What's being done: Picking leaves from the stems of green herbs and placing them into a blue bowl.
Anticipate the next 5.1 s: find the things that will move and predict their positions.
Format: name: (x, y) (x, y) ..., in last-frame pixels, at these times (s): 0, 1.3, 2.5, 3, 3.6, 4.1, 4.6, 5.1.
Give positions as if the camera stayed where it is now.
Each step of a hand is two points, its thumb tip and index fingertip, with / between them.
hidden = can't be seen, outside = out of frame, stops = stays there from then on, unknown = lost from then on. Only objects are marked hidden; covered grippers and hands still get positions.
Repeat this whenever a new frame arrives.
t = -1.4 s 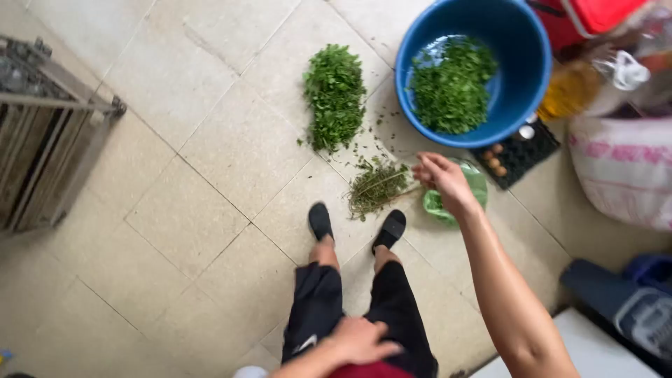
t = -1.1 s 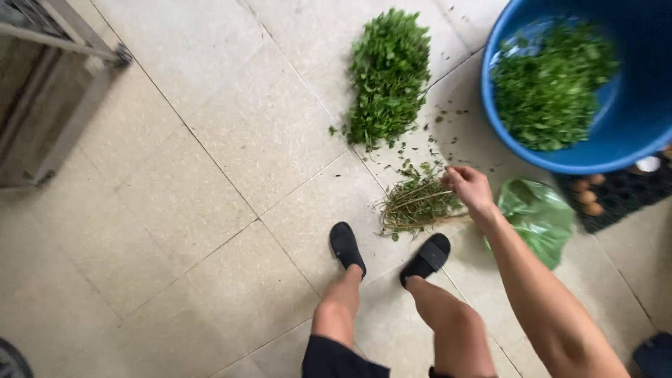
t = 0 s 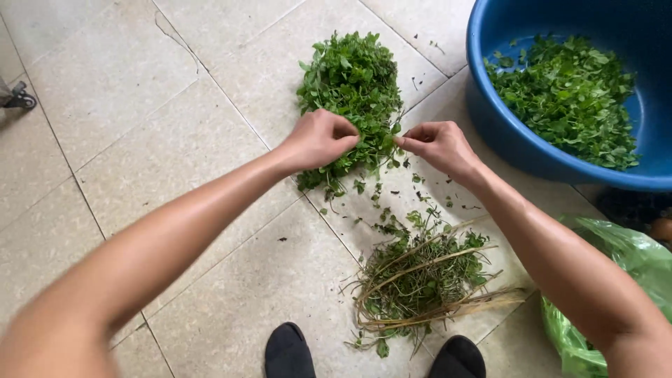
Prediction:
small herb sprig: (378, 139) (323, 181) (310, 185) (321, 199) hidden hidden hidden hidden
left hand: (357, 141)/(357, 136) (317, 189)/(322, 184) (297, 185)/(303, 178) (312, 197)/(312, 206) (371, 283)/(365, 264) (356, 257)/(353, 244) (348, 232)/(352, 230) (346, 235)/(348, 235)
right hand: (398, 143)/(404, 146) (326, 162)/(313, 168) (312, 185)/(319, 198) (337, 196)/(340, 207) (356, 209)/(356, 206) (356, 220)/(360, 218) (348, 213)/(351, 215) (348, 233)/(346, 226)

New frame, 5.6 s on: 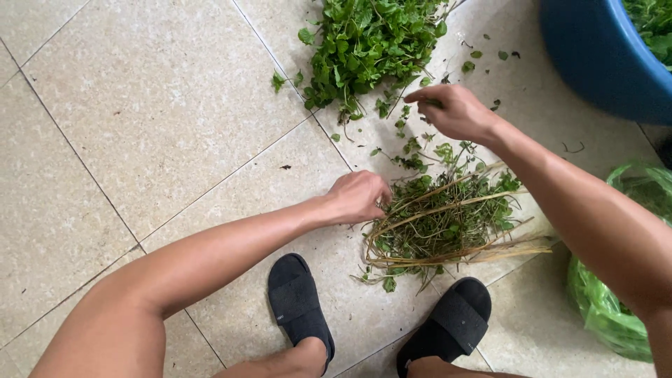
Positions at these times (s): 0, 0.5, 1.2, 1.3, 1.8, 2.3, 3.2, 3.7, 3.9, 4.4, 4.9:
thin herb sprig: hidden (388, 96) (407, 117) (405, 119) (385, 116) (396, 84) (414, 89) hidden hidden hidden hidden
leafy herb sprig: hidden hidden hidden hidden hidden hidden hidden hidden hidden outside (436, 15)
handful of plucked herb leaves: hidden hidden hidden hidden hidden hidden hidden hidden (479, 96) (495, 76) (518, 47)
left hand: (384, 213)/(377, 204) (386, 150)/(386, 140) (404, 118)/(411, 117) (403, 121)/(414, 120) (388, 104)/(401, 108) (394, 78)/(402, 69) (409, 93)/(408, 90) (366, 34)/(382, 25) outside outside (415, 41)/(423, 36)
right hand: (420, 107)/(407, 102) (403, 96)/(404, 96) (430, 74)/(408, 78) (419, 86)/(401, 83) (478, 59)/(460, 84) (412, 91)/(392, 83) (414, 98)/(406, 112) (445, 93)/(437, 106) (472, 75)/(461, 95) (468, 68)/(439, 83) outside/(484, 6)

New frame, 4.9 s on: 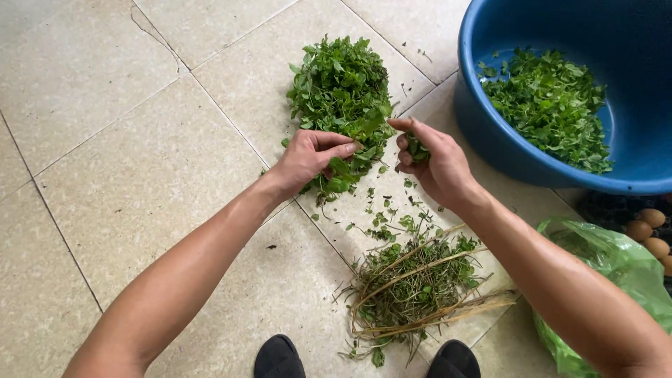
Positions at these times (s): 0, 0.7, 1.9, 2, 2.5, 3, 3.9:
leafy herb sprig: (363, 134) (372, 174) (471, 133) (469, 127) (468, 119) (478, 108) (461, 95)
handful of plucked herb leaves: (417, 148) (415, 145) hidden hidden (483, 138) (493, 133) (473, 123)
left hand: (353, 150)/(358, 147) (380, 168)/(386, 170) (467, 114)/(473, 117) (466, 106)/(474, 111) (461, 96)/(463, 105) (482, 82)/(477, 95) (453, 66)/(446, 85)
right hand: (413, 123)/(391, 128) (383, 156)/(376, 150) (480, 124)/(460, 128) (478, 122)/(460, 129) (482, 113)/(474, 123) (486, 104)/(476, 110) (477, 100)/(455, 110)

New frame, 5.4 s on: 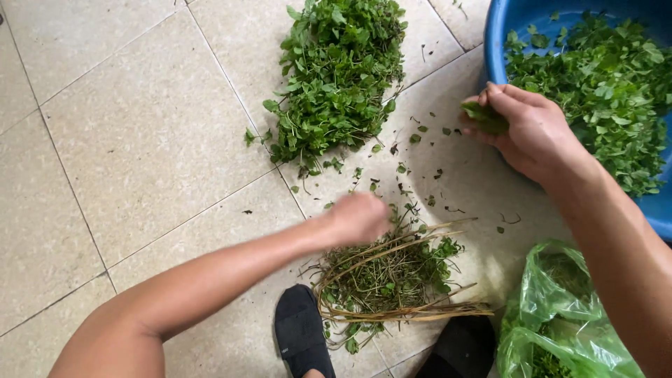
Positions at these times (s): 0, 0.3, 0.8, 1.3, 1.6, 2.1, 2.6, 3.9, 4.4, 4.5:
leafy herb sprig: hidden (359, 122) (320, 82) (377, 125) (405, 107) (402, 127) (388, 147) (391, 118) stops
handful of plucked herb leaves: (484, 116) (462, 131) (453, 136) (418, 135) (440, 121) (436, 120) (438, 130) (430, 123) (428, 128) (425, 129)
left hand: (378, 222)/(383, 213) (343, 131)/(348, 139) (289, 17)/(288, 19) (376, 59)/(376, 62) (387, 100)/(396, 98) (399, 132)/(401, 132) (386, 143)/(388, 142) (393, 98)/(386, 95) stops
right hand: (489, 87)/(474, 100) (465, 104)/(454, 122) (452, 107)/(441, 124) (399, 107)/(384, 110) (414, 90)/(406, 98) (403, 124)/(397, 111) (407, 132)/(409, 136) (401, 120)/(401, 120) (399, 124)/(394, 118) (394, 128)/(395, 125)

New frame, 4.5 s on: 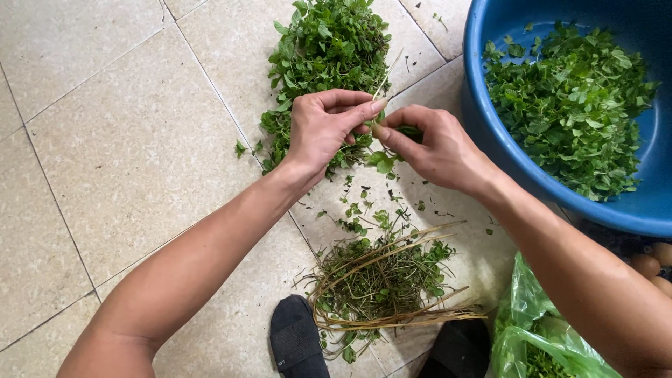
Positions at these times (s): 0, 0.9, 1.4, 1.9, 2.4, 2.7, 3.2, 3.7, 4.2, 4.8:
leafy herb sprig: (375, 124) (389, 112) (370, 131) hidden hidden hidden hidden hidden hidden hidden
sparse herb sprig: hidden hidden hidden (374, 88) (404, 79) (399, 115) (405, 121) (393, 104) hidden hidden
handful of plucked herb leaves: (410, 133) (411, 130) (425, 127) (452, 128) (458, 116) (438, 115) (430, 120) (436, 129) (461, 126) (443, 142)
left hand: (376, 105)/(372, 99) (375, 107)/(373, 107) (388, 135)/(386, 141) (381, 108)/(383, 107) (394, 35)/(393, 31) (395, 76)/(393, 75) (393, 74)/(396, 72) (379, 55)/(379, 57) (385, 161)/(385, 172) (344, 141)/(349, 147)
right hand: (379, 133)/(381, 130) (397, 111)/(391, 122) (427, 106)/(420, 114) (455, 101)/(444, 110) (455, 92)/(438, 105) (411, 110)/(405, 100) (416, 104)/(414, 114) (407, 125)/(409, 127) (458, 99)/(447, 112) (433, 115)/(433, 136)

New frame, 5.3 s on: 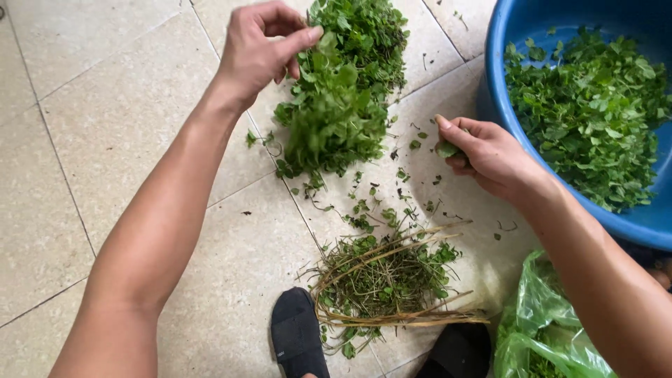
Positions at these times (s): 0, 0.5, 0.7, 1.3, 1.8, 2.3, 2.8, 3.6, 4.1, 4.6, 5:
long leafy herb sprig: (323, 100) (322, 91) (325, 93) (361, 125) (369, 137) (394, 140) (374, 129) (398, 124) (384, 125) (398, 130) (382, 116)
handful of plucked herb leaves: (452, 151) (447, 148) (443, 142) (412, 95) (407, 102) (405, 103) (445, 97) (417, 124) (436, 112) (420, 115) (453, 109)
left hand: (317, 38)/(313, 39) (323, 27)/(316, 25) (323, 26)/(316, 30) (347, 62)/(346, 67) (357, 64)/(352, 68) (374, 64)/(371, 67) (363, 55)/(356, 60) (390, 85)/(391, 93) (389, 82)/(382, 75) (389, 84)/(382, 84) (373, 65)/(364, 65)
right hand: (441, 121)/(442, 142) (433, 129)/(424, 143) (424, 130)/(413, 137) (377, 86)/(371, 90) (379, 89)/(376, 82) (378, 93)/(379, 101) (431, 73)/(418, 93) (400, 109)/(387, 121) (416, 93)/(405, 106) (398, 108)/(398, 109) (423, 98)/(415, 108)

